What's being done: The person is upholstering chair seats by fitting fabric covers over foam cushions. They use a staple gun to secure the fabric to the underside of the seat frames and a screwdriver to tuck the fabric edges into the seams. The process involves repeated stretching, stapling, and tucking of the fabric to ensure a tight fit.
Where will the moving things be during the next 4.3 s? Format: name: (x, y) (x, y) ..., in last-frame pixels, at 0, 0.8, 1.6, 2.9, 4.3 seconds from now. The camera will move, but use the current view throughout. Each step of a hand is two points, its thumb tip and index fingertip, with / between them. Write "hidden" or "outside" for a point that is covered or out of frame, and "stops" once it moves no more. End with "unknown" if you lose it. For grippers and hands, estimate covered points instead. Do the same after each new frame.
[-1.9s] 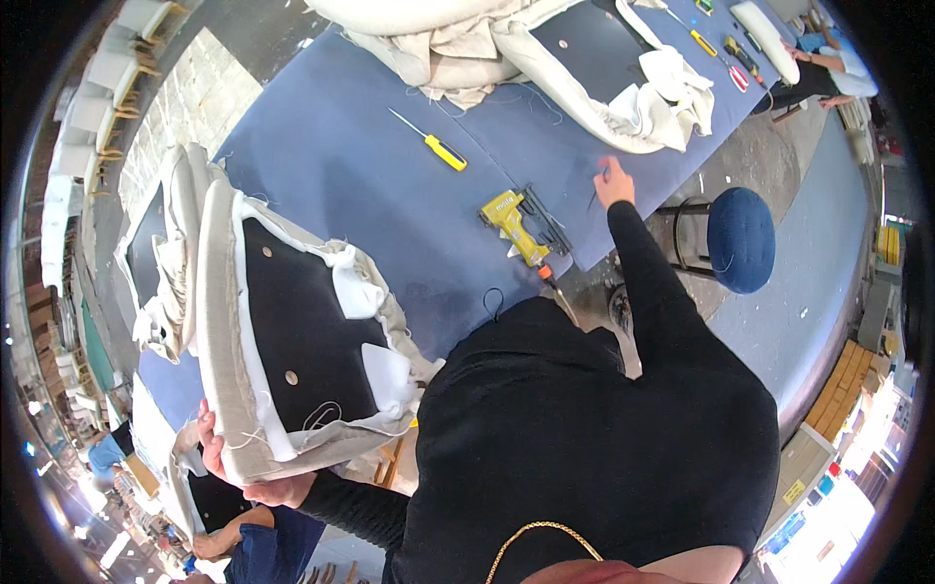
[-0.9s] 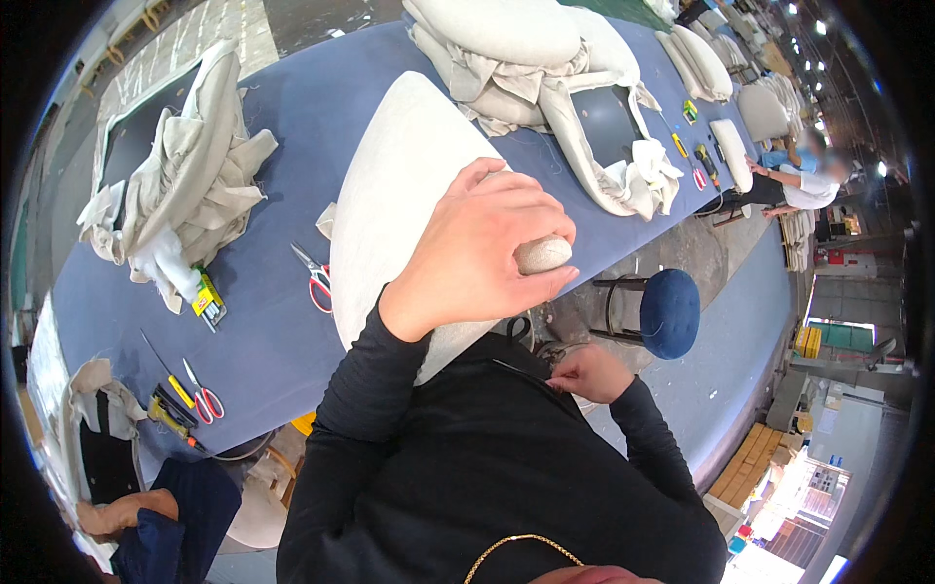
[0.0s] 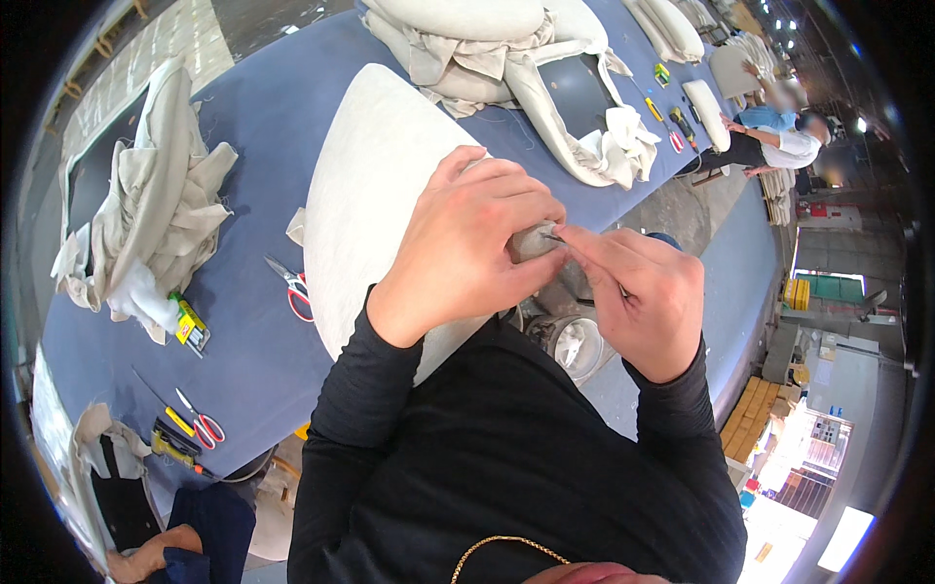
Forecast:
beige seat cushion with trimmed fabric: (383, 204) (385, 205) (346, 282) (422, 301) (435, 279)
thin metal upholstery needle with loop: (573, 248) (554, 233) (394, 183) (574, 304) (587, 284)
left hand: (546, 255)/(551, 223) (552, 248)/(555, 219) (313, 547)/(308, 460) (533, 348)/(559, 291) (565, 329)/(592, 275)
right hand: (593, 262)/(568, 233) (603, 254)/(570, 228) (390, 120)/(371, 121) (605, 315)/(598, 301) (615, 299)/(608, 290)

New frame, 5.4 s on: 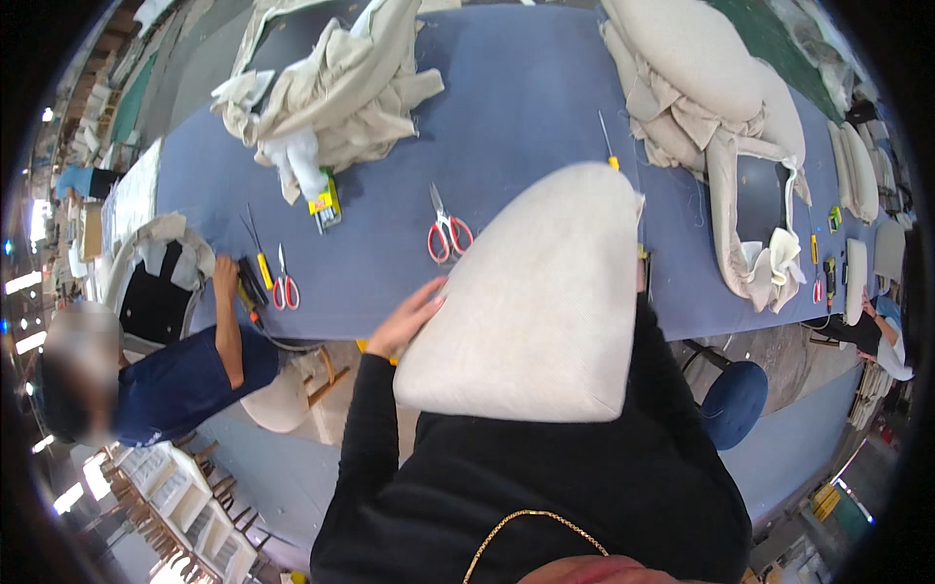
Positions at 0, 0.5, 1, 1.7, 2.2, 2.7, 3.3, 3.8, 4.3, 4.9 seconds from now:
beige seat cushion with trimmed fabric: (533, 307) (535, 299) (552, 105) (527, 57) stops
beige seat cushion with loose fabric: (321, 61) (321, 61) (321, 61) (321, 61) (321, 61) (321, 61) (321, 61) (319, 51) (410, 88) (445, 177)
yellow-handled screwdriver: (611, 155) (611, 155) (616, 167) (620, 178) (683, 234) (683, 241) stops
left hand: (443, 302)/(447, 280) (428, 293)/(437, 274) (425, 86)/(410, 66) (476, 287)/(470, 261) (470, 272)/(466, 244) (467, 278)/(460, 248) (407, 185)/(406, 182) (317, 95)/(333, 88) (434, 253)/(455, 218) (524, 299)/(533, 293)
right hand: (621, 234)/(613, 238) (667, 232)/(653, 212) (680, 84)/(667, 65) (624, 191)/(629, 187) (674, 255)/(692, 236) (626, 230)/(638, 212) (580, 136)/(583, 133) (576, 160)/(578, 156) (489, 113)/(520, 28) (508, 234)/(521, 144)

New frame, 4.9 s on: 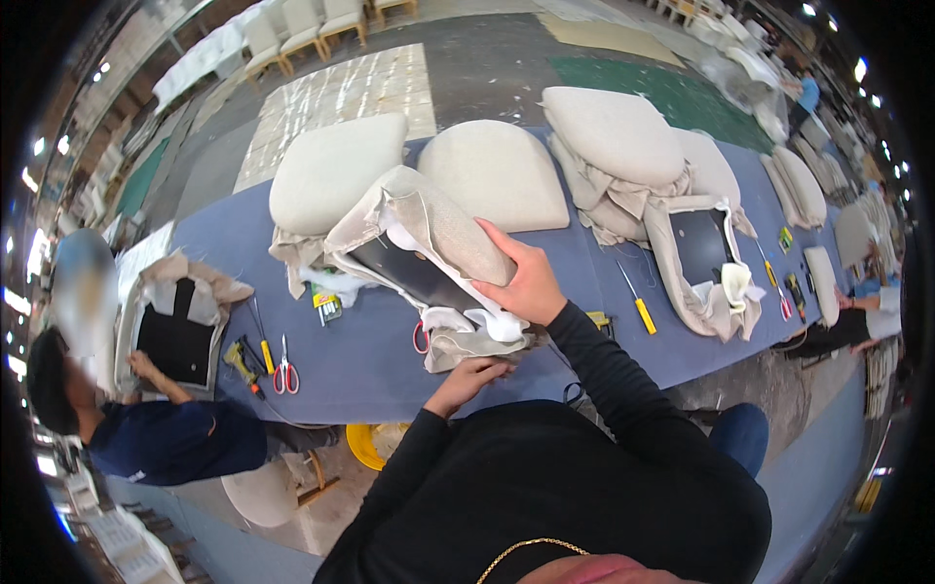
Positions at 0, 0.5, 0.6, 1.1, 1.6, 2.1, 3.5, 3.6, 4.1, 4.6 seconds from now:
beige seat cushion with loose fabric: (431, 263) (494, 279) (492, 272) (477, 278) (481, 293) (515, 303) (491, 268) stops
yellow-handled screwdriver: (637, 301) (637, 301) (637, 301) (637, 301) (637, 301) hidden (523, 278) (526, 277) (528, 283) (519, 287)
red and white scissors: (422, 336) (425, 330) (416, 338) (407, 356) stops
left hand: (504, 368)/(511, 365) (443, 367)/(436, 339) (432, 369)/(425, 352) (508, 274)/(475, 236) (503, 298)/(482, 260) (460, 279)/(436, 234) (451, 228)/(428, 191) (451, 230)/(430, 193) (456, 238)/(434, 198) (438, 233)/(425, 200)
right hand: (481, 287)/(483, 219) (569, 256)/(575, 199) (563, 236)/(572, 192) (504, 250)/(509, 213) (512, 275)/(521, 227) (606, 265)/(606, 254) (542, 306)/(542, 278) (547, 306)/(545, 278) (546, 308)/(544, 283) (536, 309)/(533, 281)

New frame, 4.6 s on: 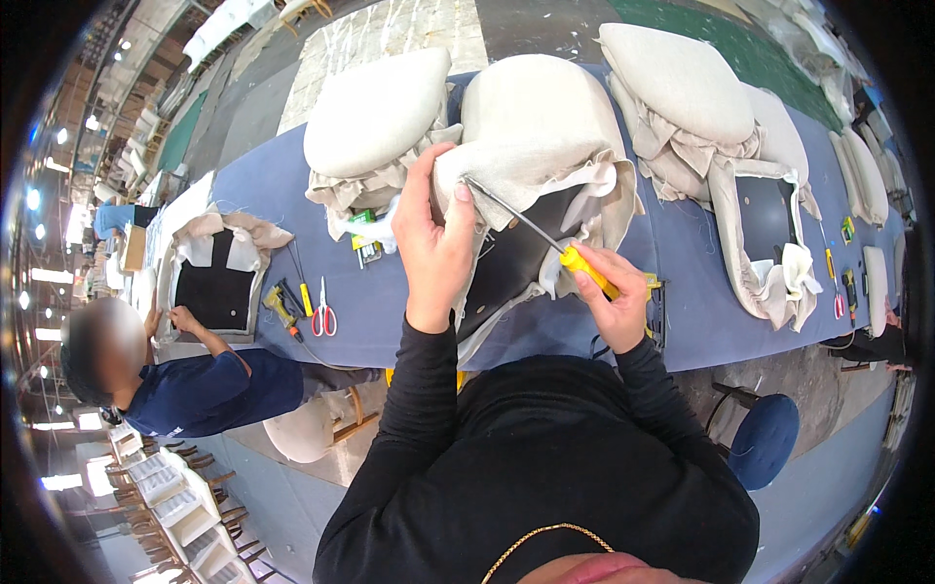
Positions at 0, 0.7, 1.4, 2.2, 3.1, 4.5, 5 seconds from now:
beige seat cushion with loose fabric: (526, 226) (537, 230) (536, 229) (580, 241) (532, 264) (525, 251) (524, 291)
yellow-handled screwdriver: (560, 248) (523, 261) (533, 281) (715, 352) (689, 259) stops
left hand: (462, 186)/(447, 148) (473, 196)/(459, 154) (475, 206)/(459, 161) (469, 205)/(468, 151) (537, 275)/(549, 209) (542, 277)/(529, 260) (554, 382)/(537, 356)
right hand: (577, 275)/(576, 243) (545, 283)/(522, 262) (539, 289)/(547, 327) (711, 328)/(705, 330) (579, 267)/(587, 201) (556, 258)/(564, 198) (542, 347)/(590, 262)

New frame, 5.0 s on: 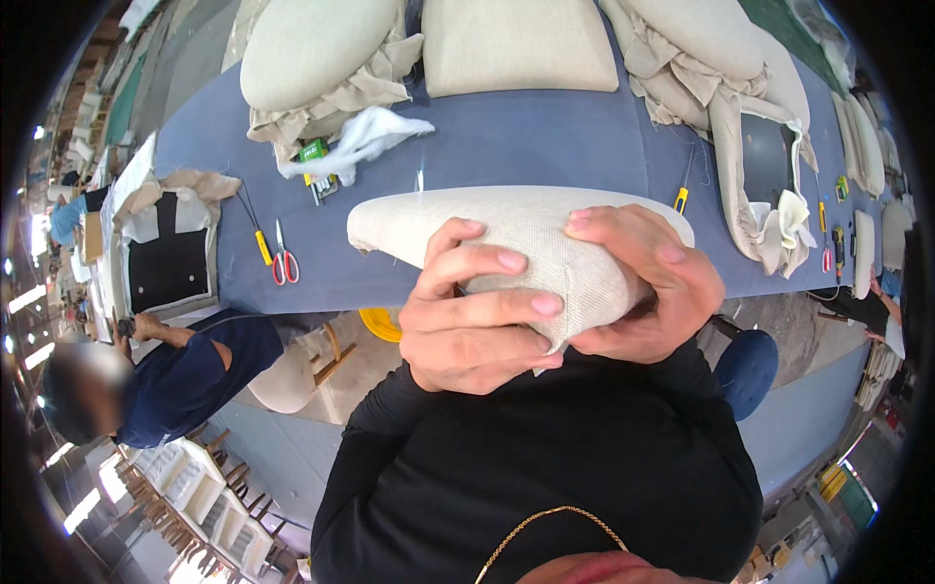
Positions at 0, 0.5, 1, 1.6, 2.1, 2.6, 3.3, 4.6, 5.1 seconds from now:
beige seat cushion with loose fabric: (523, 255) (544, 170) (423, 207) (607, 280) (585, 241) (548, 264) (541, 264) (490, 145) (523, 155)
yellow pneumatic staple gun: (644, 254) (644, 254) (634, 222) (680, 216) (665, 216) hidden hidden (675, 199) (572, 217)
small beige fabric scrap: hidden hidden hidden hidden hidden (717, 270) (616, 322) (627, 250) (627, 250)
left hand: (559, 365)/(541, 341) (385, 179)/(357, 123) (246, 285)/(245, 259) (582, 399)/(553, 288) (539, 293)/(461, 211) (633, 312)/(611, 240) (595, 309)/(595, 252) (399, 69)/(367, 44) (470, 87)/(429, 46)
right hand: (547, 330)/(629, 237) (498, 263)/(492, 254) (619, 236)/(628, 213) (669, 236)/(687, 211) (621, 232)/(625, 227) (730, 252)/(717, 267) (608, 314)/(640, 339) (664, 203)/(683, 193) (547, 182)/(504, 183)

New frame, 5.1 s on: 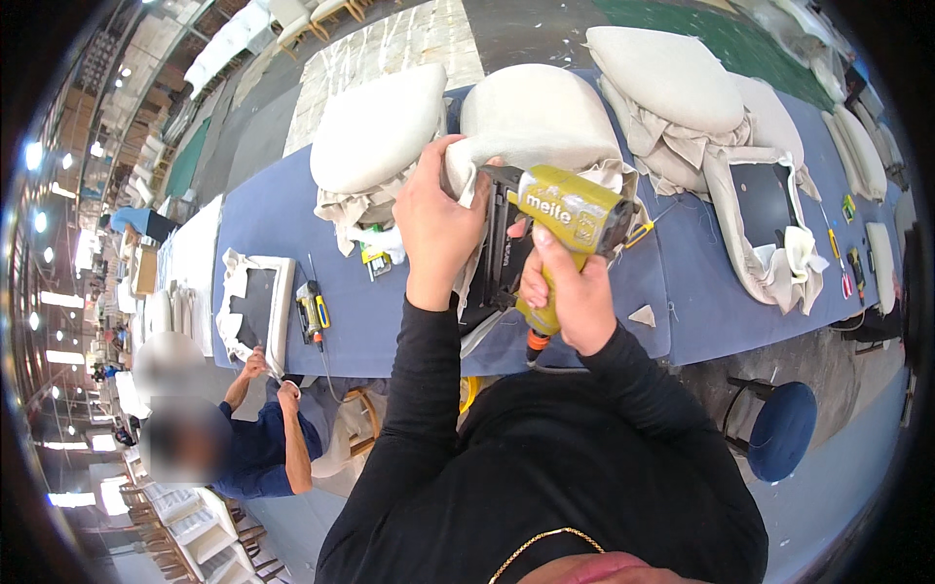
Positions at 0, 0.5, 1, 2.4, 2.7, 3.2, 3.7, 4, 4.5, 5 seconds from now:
beige seat cushion with loose fabric: (526, 219) (524, 223) (526, 214) (542, 253) (539, 292) (537, 280) (486, 264) (537, 277) (550, 221) (506, 260)
yellow pneumatic staple gun: (548, 241) (538, 246) (542, 253) hidden (674, 324) stops
left hand: (486, 173)/(458, 145) (473, 186)/(454, 154) (472, 196)/(455, 159) (469, 275)/(475, 206) (430, 274)/(443, 272) (401, 288)/(421, 271) (482, 217)/(434, 184) (478, 229)/(469, 217) (472, 317)/(463, 304) (498, 352)/(488, 340)
right hand: (536, 228)/(512, 236) (523, 237)/(497, 243) (517, 246)/(492, 248) (690, 192)/(685, 186) (641, 217)/(624, 217) (693, 237)/(669, 240) (619, 286)/(616, 264) (614, 219)/(620, 173) (565, 128)/(547, 112) (465, 232)/(436, 193)

